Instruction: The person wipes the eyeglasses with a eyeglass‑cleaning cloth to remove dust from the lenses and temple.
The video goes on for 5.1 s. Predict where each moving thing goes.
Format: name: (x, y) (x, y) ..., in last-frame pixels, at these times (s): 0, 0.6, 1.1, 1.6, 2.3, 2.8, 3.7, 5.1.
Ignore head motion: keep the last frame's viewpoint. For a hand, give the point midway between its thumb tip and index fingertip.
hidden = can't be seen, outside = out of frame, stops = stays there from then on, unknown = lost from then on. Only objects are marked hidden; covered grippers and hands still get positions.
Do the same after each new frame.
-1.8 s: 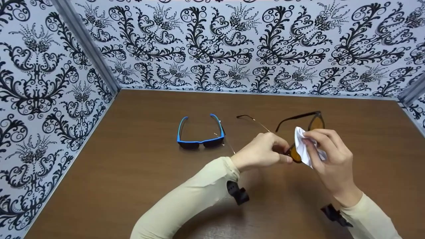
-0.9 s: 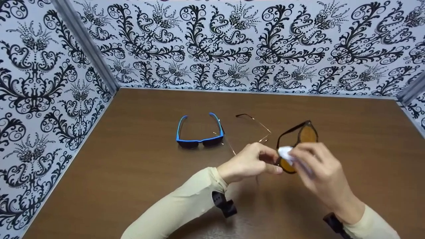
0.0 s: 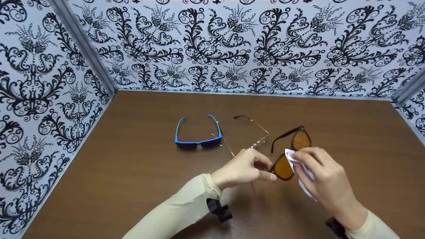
brown sunglasses with amber lenses: (292, 150) (297, 148) (293, 135) (291, 131) (295, 134) (288, 131) (288, 132) (275, 149)
white cleaning cloth: (297, 169) (299, 167) (293, 157) (290, 159) (289, 142) (286, 144) (274, 155) (303, 143)
left hand: (278, 179) (281, 176) (277, 163) (275, 159) (276, 162) (271, 157) (269, 158) (251, 169)
right hand: (293, 163) (295, 161) (292, 152) (290, 152) (291, 146) (289, 148) (280, 157) (303, 136)

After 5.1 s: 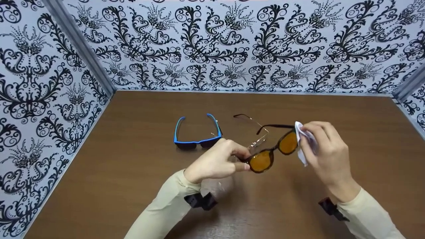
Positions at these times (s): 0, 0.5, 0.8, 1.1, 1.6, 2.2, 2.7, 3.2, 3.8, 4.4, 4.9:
brown sunglasses with amber lenses: (274, 148) (271, 147) (272, 151) (271, 147) (272, 152) (272, 156) (271, 150) (272, 151) (271, 133) (269, 123) (266, 126)
white cleaning cloth: (303, 141) (291, 158) (293, 144) (281, 159) (287, 148) (298, 148) (282, 155) (279, 157) (274, 167) (268, 154) (267, 149)
left hand: (250, 169) (247, 168) (249, 171) (248, 169) (248, 172) (244, 175) (248, 171) (250, 171) (252, 160) (254, 154) (249, 152)
right hand: (303, 134) (286, 152) (291, 141) (278, 153) (288, 144) (299, 138) (284, 154) (282, 153) (281, 161) (280, 148) (273, 143)

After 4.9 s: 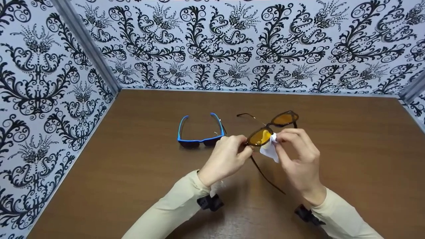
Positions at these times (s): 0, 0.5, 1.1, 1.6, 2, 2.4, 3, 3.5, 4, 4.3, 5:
brown sunglasses with amber lenses: (269, 125) (272, 132) (269, 135) (270, 135) (270, 134) (271, 138) (272, 135) (273, 137) (275, 139) stops
white cleaning cloth: (270, 148) (266, 143) (260, 141) (260, 145) (260, 142) (268, 146) (260, 148) (256, 150) (258, 152) (264, 156) (259, 155)
left hand: (251, 151) (251, 156) (255, 157) (255, 156) (255, 158) (255, 159) (257, 159) (261, 157) (260, 160) (255, 163) (259, 164)
right hand: (276, 142) (269, 140) (266, 141) (264, 146) (262, 141) (263, 152) (262, 145) (260, 151) stops

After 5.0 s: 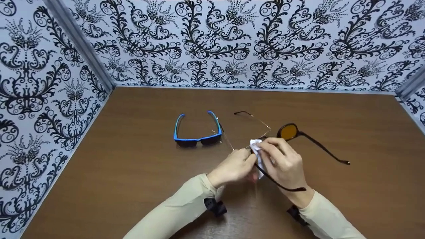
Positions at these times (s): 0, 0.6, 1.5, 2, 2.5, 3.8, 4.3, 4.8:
white cleaning cloth: (258, 155) (270, 150) (278, 150) (273, 155) (273, 154) (275, 154) (277, 148) (280, 142)
left hand: (258, 164) (250, 159) (255, 167) (253, 167) (253, 167) (254, 167) (255, 167) (253, 162)
right hand: (260, 149) (277, 144) (285, 138) (280, 141) (283, 138) (285, 142) (291, 135) (301, 131)

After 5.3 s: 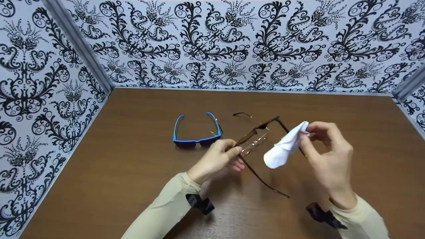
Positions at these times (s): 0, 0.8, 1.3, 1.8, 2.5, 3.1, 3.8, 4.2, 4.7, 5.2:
brown sunglasses with amber lenses: (259, 129) (243, 123) (244, 125) (251, 131) (264, 143) (249, 126) (248, 132) (260, 147) (253, 137) (237, 123)
white cleaning cloth: (284, 147) (317, 153) (294, 171) (289, 160) (290, 148) (294, 165) (289, 163) (288, 151) (288, 161) (291, 176)
left hand: (244, 153) (228, 149) (229, 152) (234, 158) (244, 166) (231, 150) (229, 156) (239, 169) (236, 160) (222, 146)
right hand: (306, 134) (332, 141) (305, 155) (297, 146) (298, 138) (300, 153) (292, 148) (290, 137) (291, 147) (294, 159)

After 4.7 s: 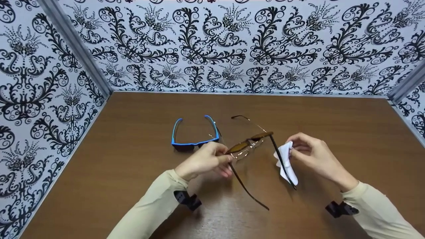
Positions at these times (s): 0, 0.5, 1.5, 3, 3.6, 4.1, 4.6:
brown sunglasses with amber lenses: (251, 139) (235, 126) (246, 137) (243, 138) (240, 137) (248, 144) (255, 149)
white cleaning cloth: (286, 163) (288, 178) (278, 166) (282, 181) (282, 181) (277, 166) (277, 164)
left hand: (234, 163) (220, 149) (228, 162) (223, 161) (222, 161) (229, 166) (233, 168)
right hand: (289, 149) (292, 161) (285, 156) (291, 170) (290, 169) (286, 155) (288, 153)

